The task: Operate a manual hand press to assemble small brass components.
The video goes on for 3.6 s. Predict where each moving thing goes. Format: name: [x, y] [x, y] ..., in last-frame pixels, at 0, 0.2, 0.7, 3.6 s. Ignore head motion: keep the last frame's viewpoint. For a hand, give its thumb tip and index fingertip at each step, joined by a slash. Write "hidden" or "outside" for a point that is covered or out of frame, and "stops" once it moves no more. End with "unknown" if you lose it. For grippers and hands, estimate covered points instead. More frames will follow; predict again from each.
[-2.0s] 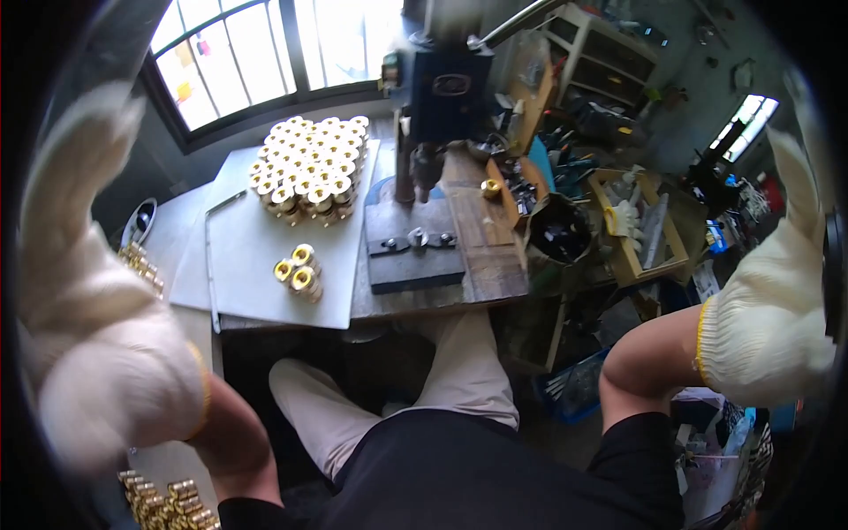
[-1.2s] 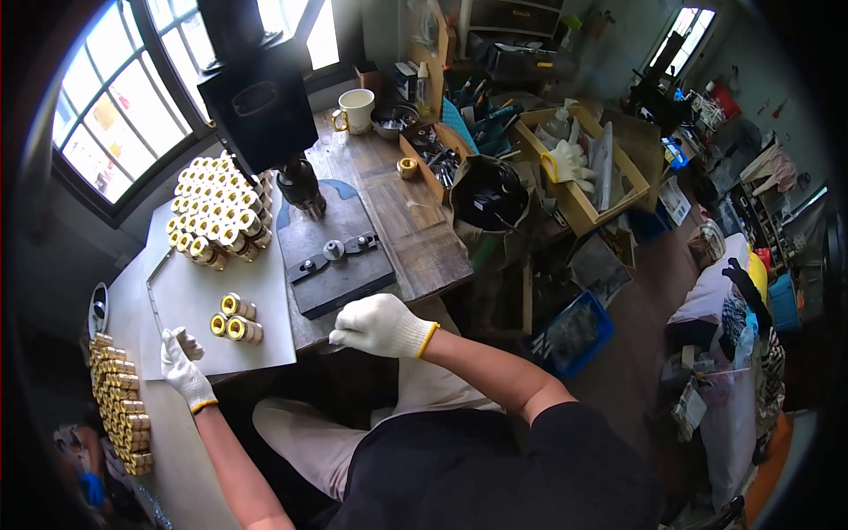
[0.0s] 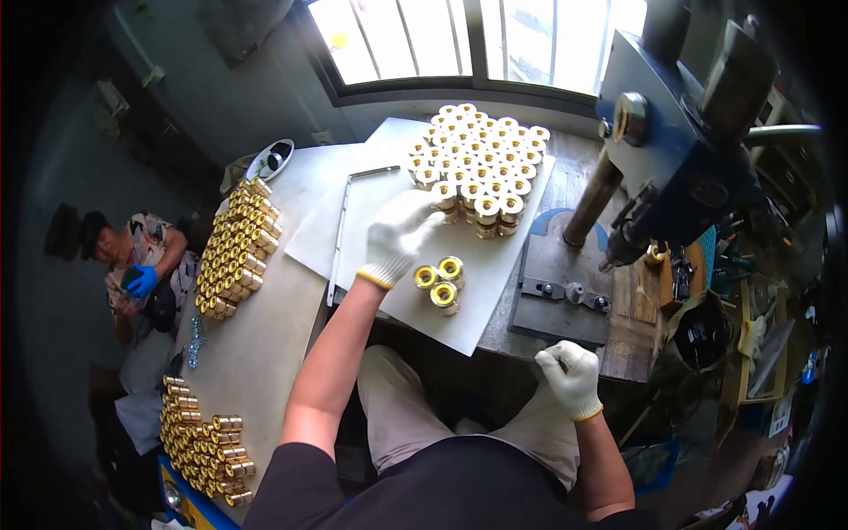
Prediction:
brass fitting: [444, 196] [444, 203] [445, 219] [588, 281]
left hand: [438, 220]/[434, 203] [461, 208]/[456, 191] [421, 223]/[418, 210] [503, 419]/[504, 410]
right hand: [538, 355]/[544, 360] [544, 355]/[548, 361] [548, 349]/[551, 354] [734, 380]/[771, 336]

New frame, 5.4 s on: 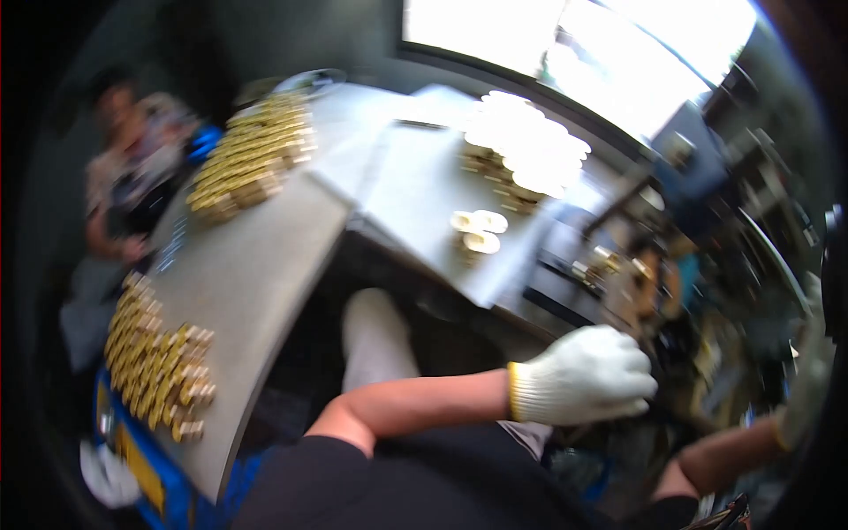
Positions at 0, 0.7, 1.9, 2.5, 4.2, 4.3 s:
metal press lever: [775, 256] [696, 275] hidden hidden hidden hidden
left hand: [635, 411]/[637, 393] [688, 433]/[702, 397] outside [615, 385]/[642, 368] [654, 335]/[650, 320] [652, 335]/[653, 319]
right hand: [811, 315]/[815, 286] [678, 315]/[699, 282] [822, 299]/[820, 260] [676, 371]/[686, 373] [712, 332]/[715, 337] [711, 332]/[715, 337]

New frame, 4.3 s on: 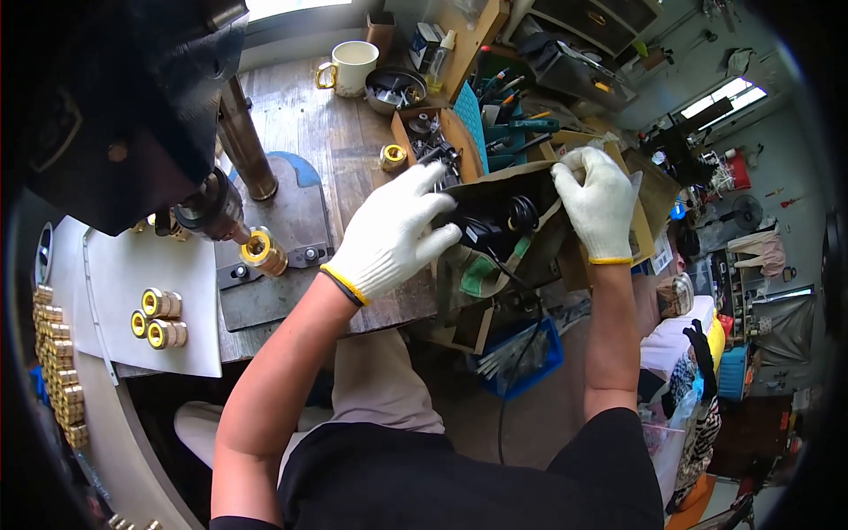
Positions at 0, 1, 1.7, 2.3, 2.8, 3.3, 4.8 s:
olive camouflage fabric bag: [497, 232] [481, 232] [514, 238] [522, 239] [515, 245] [502, 243] [482, 246]
coiled black cable: [521, 213] [521, 213] [509, 226] [499, 267] [499, 270] [503, 260] [532, 208]
left hand: [452, 234]/[442, 208] [423, 246]/[410, 199] [474, 228]/[511, 186] [463, 255]/[504, 253] [471, 261]/[508, 257] [479, 266]/[506, 240] [426, 276]/[431, 264]
right hand: [558, 167]/[568, 170] [525, 182]/[536, 183] [554, 197]/[565, 199] [564, 204]/[574, 198] [562, 234]/[569, 225] [530, 294]/[526, 267] [508, 282]/[511, 235]

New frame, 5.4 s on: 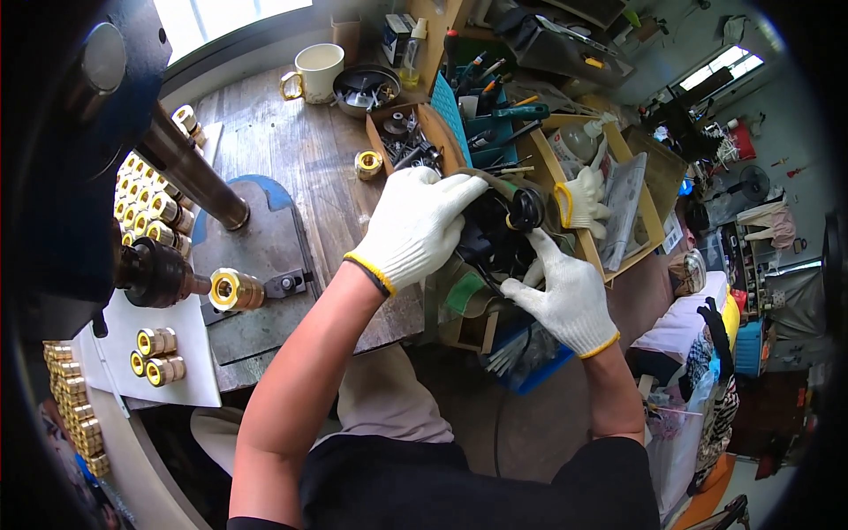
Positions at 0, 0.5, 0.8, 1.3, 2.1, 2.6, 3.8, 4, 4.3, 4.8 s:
olive camouflage fabric bag: [493, 241] [498, 242] [500, 240] [518, 244] [519, 241] [509, 241] [499, 237] [494, 237] [488, 243] [498, 251]
coiled black cable: [525, 209] [525, 209] [513, 215] [508, 234] [502, 258] [485, 247] [484, 243] [501, 244] stops
left hand: [453, 216]/[479, 186] [494, 218]/[480, 188] [488, 216]/[484, 191] [456, 223]/[497, 219] [453, 262]/[481, 240] [439, 254]/[470, 228] [443, 247]/[475, 221] [420, 246]/[448, 216] [384, 277]/[409, 252] [402, 366]/[420, 350]
right hand: [510, 288]/[525, 225] [513, 279]/[531, 224] [538, 248]/[552, 196] [554, 187]/[565, 186] [557, 186]/[569, 183] [547, 183]/[561, 180] [532, 271]/[528, 239] [546, 298]/[540, 269] [554, 311]/[551, 295] [539, 315]/[538, 301]

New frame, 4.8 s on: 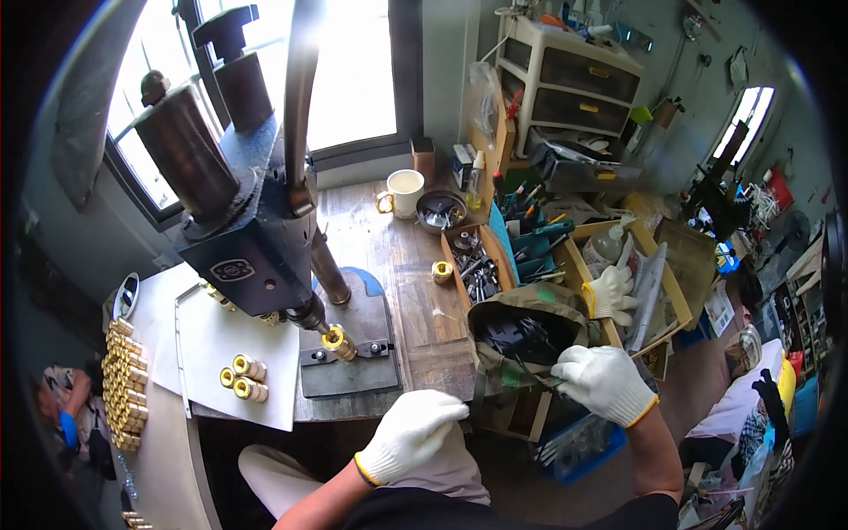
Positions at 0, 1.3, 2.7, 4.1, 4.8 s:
left hand: [447, 424]/[462, 411] [407, 488]/[404, 481] [151, 298]/[148, 297] [122, 291]/[122, 276] [401, 467]/[429, 445]
right hand: [559, 389]/[559, 378] [377, 468]/[365, 453] [372, 430]/[391, 428] [351, 436]/[367, 433] [320, 418]/[333, 416]

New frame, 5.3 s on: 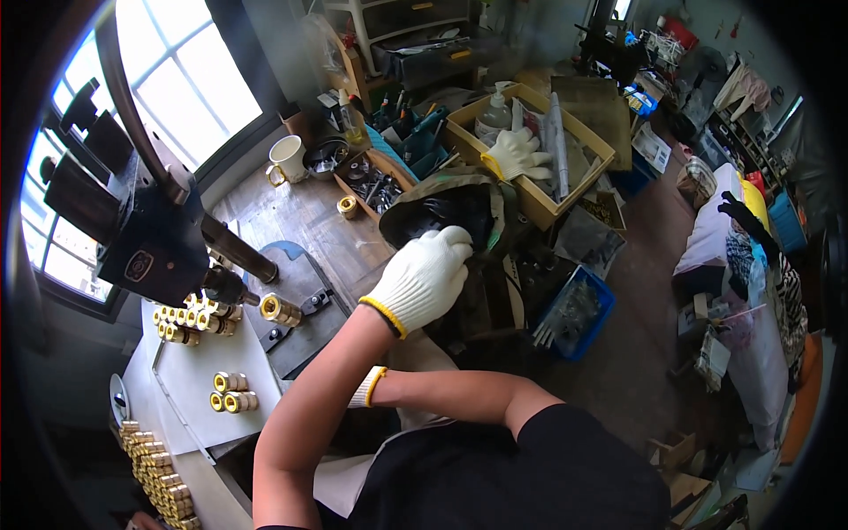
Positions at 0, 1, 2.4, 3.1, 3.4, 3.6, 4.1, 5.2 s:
brass fitting: [280, 310] [280, 310] [280, 310] [310, 307] [258, 371] [261, 345] [263, 347] [183, 461]
group of three brass fittings: [232, 394] [232, 394] [232, 394] [232, 394] [232, 394] [232, 394] [239, 357] [176, 477]
left hand: [459, 269]/[464, 256] [312, 458]/[314, 447] [322, 458]/[318, 449] [333, 462]/[326, 456] [331, 456]/[324, 450] [330, 453]/[323, 447] [283, 364]/[246, 337] [190, 453]/[183, 461]
right hand: [309, 402]/[296, 379] [442, 313]/[444, 321] [304, 301]/[309, 278] [306, 314]/[303, 286] [260, 387]/[248, 365] [259, 366]/[249, 346] [323, 391]/[317, 386] [321, 394]/[319, 390]

